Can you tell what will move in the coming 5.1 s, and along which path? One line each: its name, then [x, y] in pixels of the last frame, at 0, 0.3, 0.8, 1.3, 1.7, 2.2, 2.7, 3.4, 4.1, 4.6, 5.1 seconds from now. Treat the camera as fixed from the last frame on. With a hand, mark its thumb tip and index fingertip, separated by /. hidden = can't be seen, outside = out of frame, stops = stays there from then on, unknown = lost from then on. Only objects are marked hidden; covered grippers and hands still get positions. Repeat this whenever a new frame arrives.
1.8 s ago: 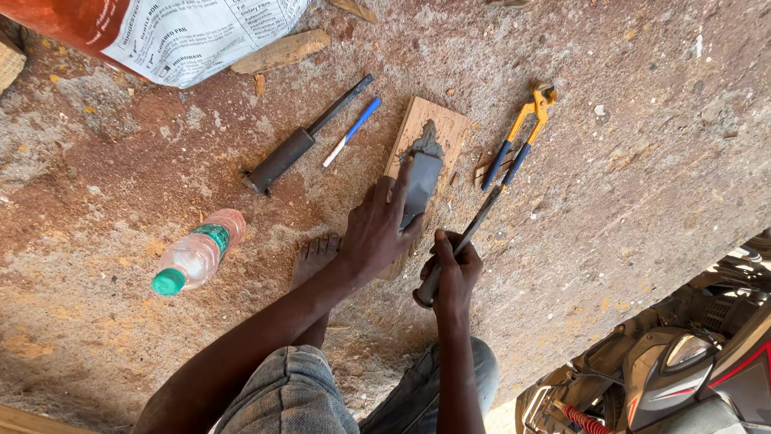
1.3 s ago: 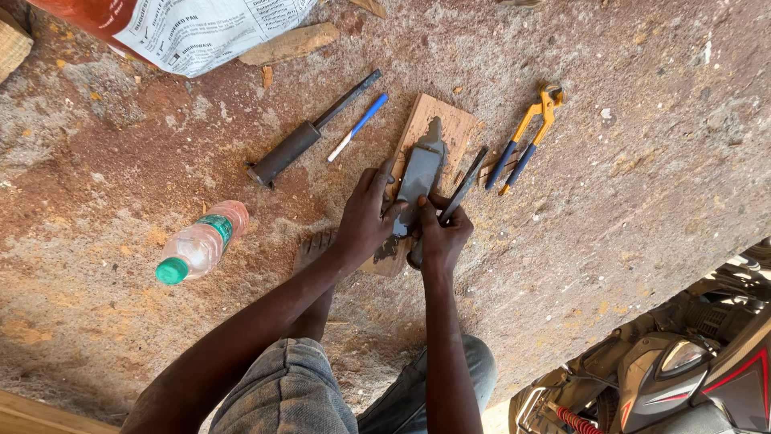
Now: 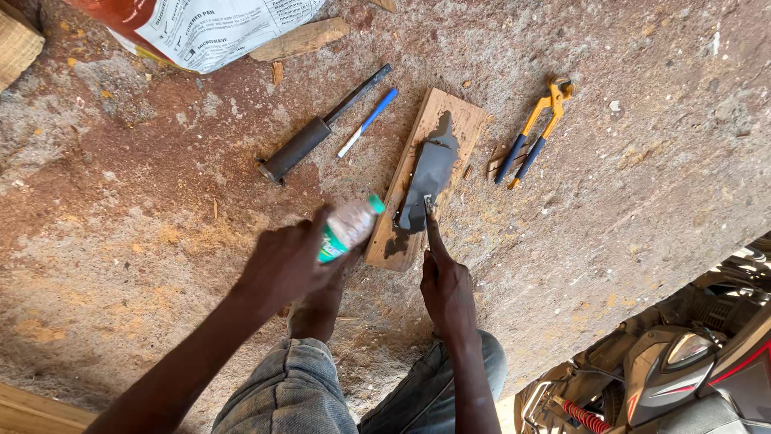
narrow metal chisel with dark handle: [437, 256] [433, 254] [430, 254] [429, 253] [428, 254] [427, 253] [427, 253] [427, 254] [427, 254] [427, 275] [441, 294]
plastic water bottle with green cap: [331, 241] [359, 271] [365, 288] [369, 284] [371, 290] [371, 291] [370, 286] [364, 288] [368, 299] [252, 216] [197, 229]
left hand: [340, 263]/[322, 212] [380, 274]/[360, 233] [392, 271]/[372, 288] [394, 262]/[395, 267] [391, 265]/[372, 253] [389, 261]/[384, 252] [390, 262]/[393, 263] [384, 265]/[389, 275] [392, 271]/[397, 285] [294, 226]/[267, 193] [238, 224]/[174, 193]
right hand: [430, 257]/[435, 218] [425, 256]/[429, 216] [425, 262]/[426, 215] [424, 264]/[426, 215] [419, 261]/[425, 217] [418, 262]/[425, 217] [418, 264]/[425, 217] [420, 265]/[424, 217] [422, 259]/[425, 215] [419, 263]/[435, 227] [451, 285]/[438, 258]

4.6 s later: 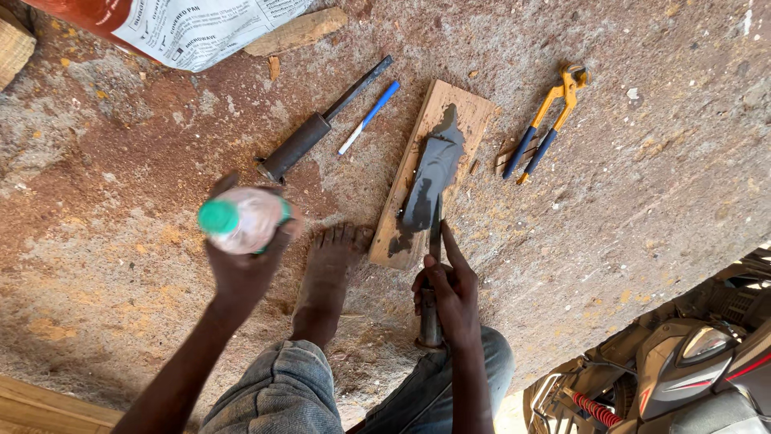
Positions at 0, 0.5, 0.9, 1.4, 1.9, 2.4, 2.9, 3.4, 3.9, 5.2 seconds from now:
narrow metal chisel with dark handle: [432, 274] [447, 295] [435, 294] [430, 272] [426, 258] [421, 257] [418, 261] [412, 274] [406, 289] [482, 279]
plastic water bottle with green cap: [248, 221] [196, 231] [187, 239] stops
left hand: [296, 226]/[267, 193] [240, 223]/[175, 193] [242, 243]/[194, 216] [383, 286]/[394, 247] [449, 292]/[474, 269] [435, 298]/[458, 277] [449, 301]/[436, 291] [449, 283]/[425, 289] [450, 290]/[428, 297] [464, 229]/[437, 135]
right hand: [425, 262]/[440, 224] [457, 285]/[444, 257] [442, 290]/[429, 242] [412, 301]/[439, 247] [436, 284]/[433, 260] [430, 288]/[420, 271] [428, 291]/[411, 285] [424, 289]/[407, 283] [426, 290]/[410, 283] [490, 293]/[487, 264]

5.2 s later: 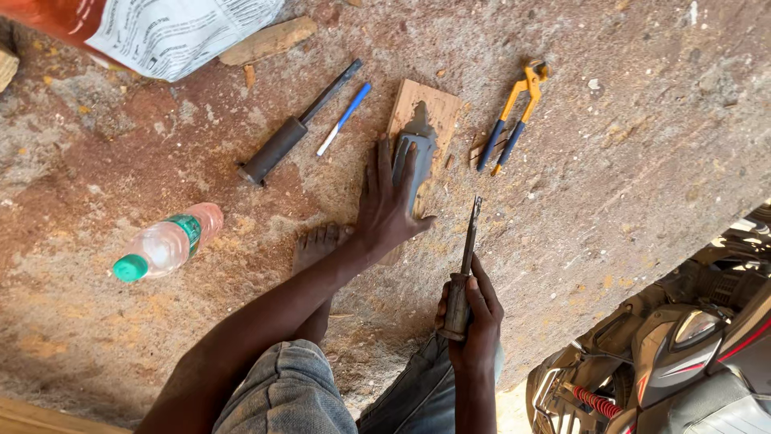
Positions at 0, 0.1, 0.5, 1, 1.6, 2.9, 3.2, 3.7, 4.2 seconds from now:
grey sharpening stone: [410, 175] [410, 173] [405, 196] stops
wooden board: [408, 171] [409, 171] [404, 193] stops
narrow metal chisel with dark handle: [464, 270] [465, 275] [439, 275] [403, 265] [384, 282] [395, 271] [386, 298] [389, 283] [399, 259]
left hand: [443, 223]/[409, 132] [441, 212]/[412, 129] [433, 242]/[405, 164] [431, 320]/[445, 298] [420, 305]/[410, 297] [432, 300]/[423, 297] [428, 314]/[416, 308] [429, 310]/[417, 305] [433, 294]/[415, 286]
right hand: [472, 282]/[469, 256] [472, 287]/[468, 261] [446, 287]/[444, 262] [420, 289]/[400, 285] [399, 304]/[382, 299] [413, 292]/[394, 292] [415, 303]/[398, 295] [413, 292]/[394, 296] [421, 284]/[403, 281]

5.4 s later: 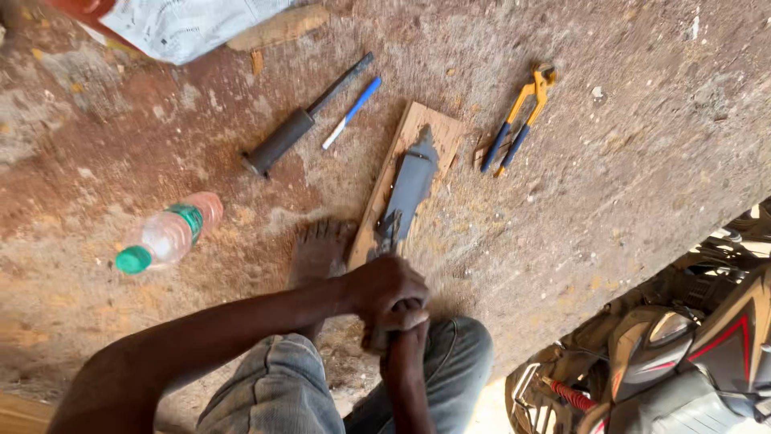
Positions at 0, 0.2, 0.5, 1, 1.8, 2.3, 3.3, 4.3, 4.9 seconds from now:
narrow metal chisel with dark handle: [385, 282] [404, 246] [399, 253] [408, 243] [406, 247] [407, 249] [386, 293] [404, 254] [396, 279]
left hand: [422, 309]/[405, 298] [438, 285]/[417, 272] [437, 289]/[416, 278] [437, 287]/[419, 274] [433, 289]/[416, 278] [437, 286]/[419, 275] [427, 313]/[411, 301] [434, 295]/[420, 285] [433, 301]/[416, 291]
right hand: [411, 292]/[393, 289] [420, 272]/[402, 267] [415, 279]/[396, 276] [419, 274]/[401, 275] [421, 274]/[405, 270] [422, 268]/[400, 274] [414, 291]/[394, 292] [420, 281]/[403, 280] [421, 286]/[403, 282]

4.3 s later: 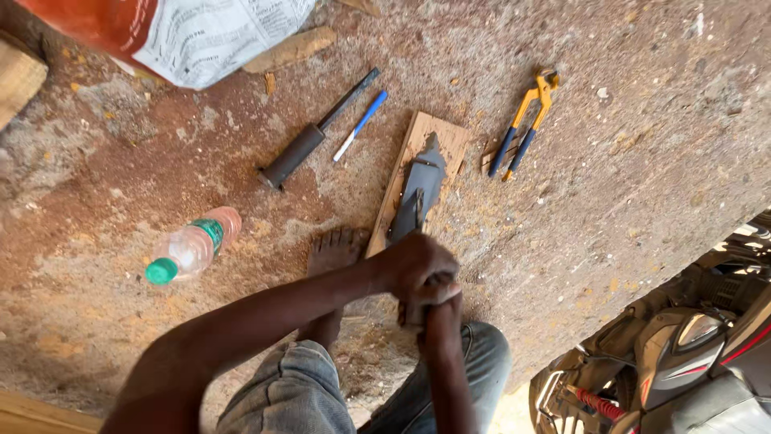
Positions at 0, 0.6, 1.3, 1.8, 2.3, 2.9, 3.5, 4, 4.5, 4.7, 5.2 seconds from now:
narrow metal chisel with dark handle: [417, 260] [410, 286] [420, 254] [420, 256] [412, 286] [410, 281] [420, 253] [411, 280] [400, 299] [418, 254] [420, 253]
left hand: [448, 301]/[433, 291] [446, 306]/[430, 297] [447, 294]/[431, 286] [454, 288]/[432, 275] [452, 312]/[434, 301] [442, 312]/[425, 300] [451, 291]/[432, 278] [442, 304]/[425, 290] [439, 321]/[423, 308] [450, 298]/[431, 280] [451, 297]/[434, 287]

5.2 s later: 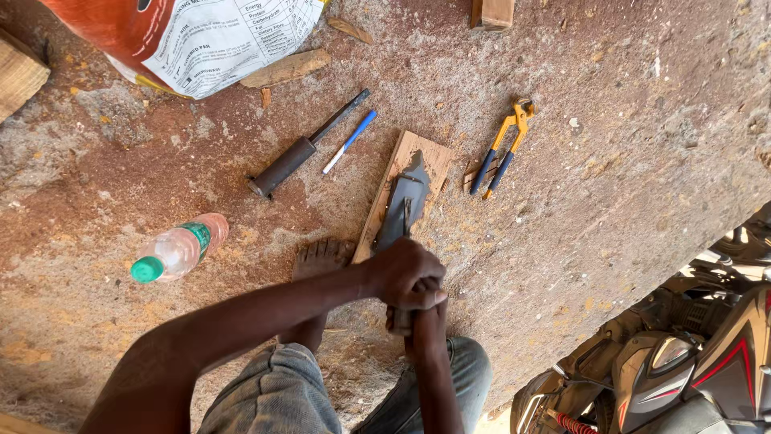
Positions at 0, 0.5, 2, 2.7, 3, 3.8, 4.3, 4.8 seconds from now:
narrow metal chisel with dark handle: [404, 268] [399, 292] [403, 266] [387, 308] [411, 265] [407, 288] stops
left hand: [433, 310]/[416, 301] [430, 317]/[414, 306] [434, 304]/[415, 291] [426, 326]/[414, 316] [444, 287]/[432, 277] [400, 248]/[399, 233] [397, 244]/[398, 237] [392, 238]/[392, 234]
right hand: [418, 290]/[400, 292] [420, 294]/[401, 296] [420, 293]/[401, 297] [412, 307]/[391, 308] [432, 275]/[414, 274] [405, 320]/[412, 280] [412, 325]/[412, 284] [413, 329]/[412, 288]

